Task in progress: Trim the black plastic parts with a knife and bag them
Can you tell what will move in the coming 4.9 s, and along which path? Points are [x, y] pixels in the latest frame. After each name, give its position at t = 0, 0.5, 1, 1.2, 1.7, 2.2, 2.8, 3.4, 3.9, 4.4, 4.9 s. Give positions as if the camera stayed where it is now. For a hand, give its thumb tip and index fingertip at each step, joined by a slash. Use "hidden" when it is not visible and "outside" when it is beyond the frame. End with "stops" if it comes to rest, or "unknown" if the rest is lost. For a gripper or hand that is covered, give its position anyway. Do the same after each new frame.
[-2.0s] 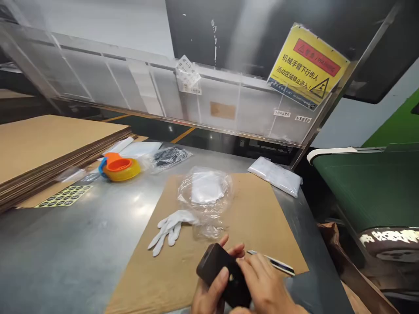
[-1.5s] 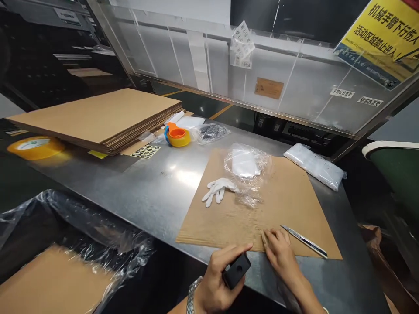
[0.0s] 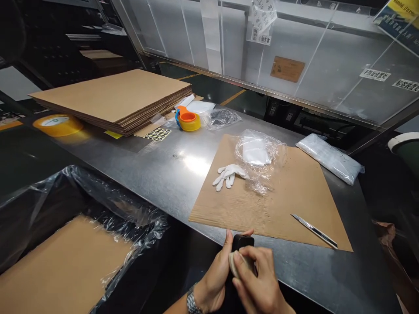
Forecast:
black plastic housing: [241, 251] [240, 287] [234, 275] [229, 272] [223, 256] [233, 250] [238, 258] [239, 267] [242, 266] [242, 276] [241, 279]
beige wedge-shaped pad: [234, 264] [252, 242] [236, 267] [237, 287] [240, 287] [267, 242] [279, 224] stops
craft knife: [315, 231] [315, 231] [315, 231] [315, 231] [315, 231] [315, 231] [315, 231] [315, 231] [315, 231] [314, 231] [308, 225]
left hand: [231, 230]/[253, 234] [240, 245]/[257, 281] [234, 236]/[241, 236] [233, 235]/[236, 237] [220, 222]/[229, 227] [229, 226]/[230, 219] [248, 260]/[248, 262] [249, 272]/[250, 276] [253, 271]/[252, 277] [242, 247]/[253, 263] [241, 253]/[253, 272]
right hand: [247, 271]/[241, 248] [258, 254]/[250, 235] [245, 279]/[229, 257] [238, 297]/[222, 272] [246, 301]/[238, 274] [268, 248]/[267, 231] [249, 259]/[244, 249] [249, 270]/[243, 258] [252, 267]/[256, 266] [298, 222]/[298, 217] [307, 223]/[304, 228]

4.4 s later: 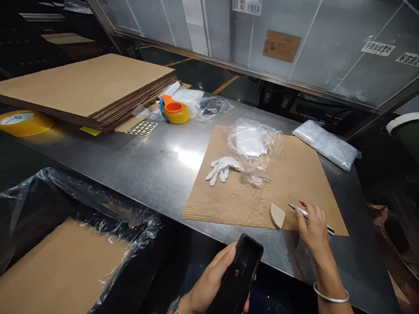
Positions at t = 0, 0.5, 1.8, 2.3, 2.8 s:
black plastic housing: [239, 274] [238, 277] [221, 247] [212, 246] [210, 247]
craft knife: [312, 219] [306, 214] [247, 284] [238, 295] [227, 308]
left hand: [238, 244]/[250, 258] [237, 251]/[251, 268] [213, 224]/[233, 232] [199, 227]/[225, 236] [196, 227]/[222, 234]
right hand: [296, 212]/[295, 207] [305, 213]/[302, 217] [248, 295]/[247, 311] unknown

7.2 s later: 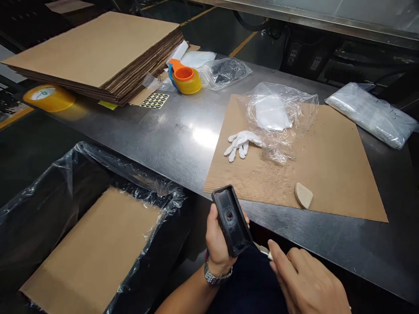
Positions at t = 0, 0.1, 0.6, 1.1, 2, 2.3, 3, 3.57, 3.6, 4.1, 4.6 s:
black plastic housing: [232, 220] [232, 221] [232, 222] [235, 223] [239, 222] [240, 222] [240, 220] [239, 217] [239, 217] [250, 223] [259, 235]
craft knife: [269, 254] [267, 257] [265, 259] [266, 260] [271, 255] [270, 255] [268, 252] [314, 234] [318, 223] [337, 204] [337, 204]
left hand: [215, 204]/[240, 205] [215, 204]/[241, 205] [215, 205]/[242, 204] [219, 206]/[243, 207] [227, 202]/[252, 214] [227, 201]/[251, 208] [229, 203]/[244, 215] [227, 197]/[250, 205] [228, 197]/[251, 205] [241, 200]/[261, 214] [251, 208]/[265, 227]
right hand: [278, 263]/[271, 243] [274, 263]/[268, 245] [274, 265]/[268, 249] [278, 266]/[270, 250] [279, 260]/[279, 263] [282, 261]/[280, 268] [273, 253]/[279, 267] [306, 216]/[297, 217] [310, 212]/[302, 209] [284, 229]/[284, 237] [268, 219]/[279, 238]

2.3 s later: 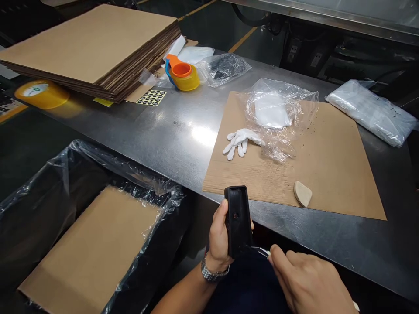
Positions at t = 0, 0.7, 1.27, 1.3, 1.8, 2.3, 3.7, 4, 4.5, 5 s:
black plastic housing: [238, 221] [239, 219] [237, 216] [238, 216] [249, 222] [258, 234] [264, 257] [265, 257] [265, 252] [266, 251]
craft knife: [268, 254] [267, 250] [313, 233] [317, 222] [338, 203] stops
left hand: [226, 200]/[250, 207] [227, 202]/[243, 214] [226, 196]/[249, 204] [226, 196]/[250, 204] [240, 198]/[260, 213] [250, 207]/[263, 226] [257, 219]/[279, 249] [257, 220]/[279, 248] [261, 221]/[272, 236] [262, 222]/[272, 238]
right hand: [281, 259]/[279, 267] [272, 252]/[278, 266] [305, 214]/[296, 215] [309, 210]/[301, 208] [283, 228]/[283, 235] [267, 218]/[278, 237] [273, 213]/[264, 212] [272, 223]/[266, 215] [276, 224]/[273, 219] [277, 223]/[273, 218]

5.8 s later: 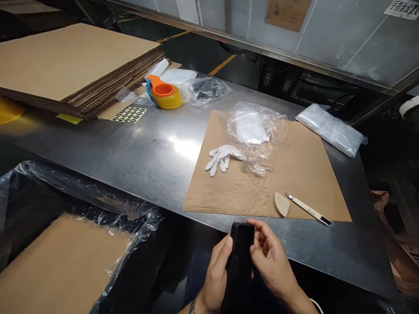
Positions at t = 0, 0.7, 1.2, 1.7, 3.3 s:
black plastic housing: [240, 265] [239, 226] [248, 198] stops
small clear plastic bag: hidden hidden [248, 127] [252, 131] [226, 233]
left hand: [234, 236]/[248, 245] [240, 205]/[245, 209] [245, 190]/[241, 176] [235, 163]/[232, 152] unknown
right hand: [247, 245]/[245, 224] [269, 173]/[264, 181] [251, 135]/[252, 132] [261, 133]/[260, 143] [229, 253]/[226, 260]

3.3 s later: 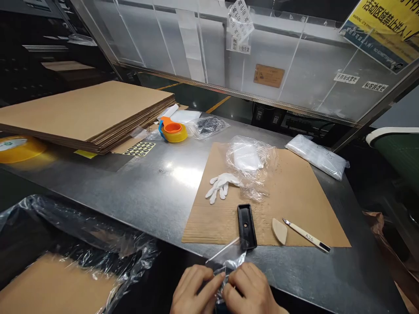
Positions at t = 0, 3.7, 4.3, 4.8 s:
black plastic housing: hidden outside outside [246, 241]
right hand: [229, 285]/[226, 295] outside outside [274, 244]/[271, 228]

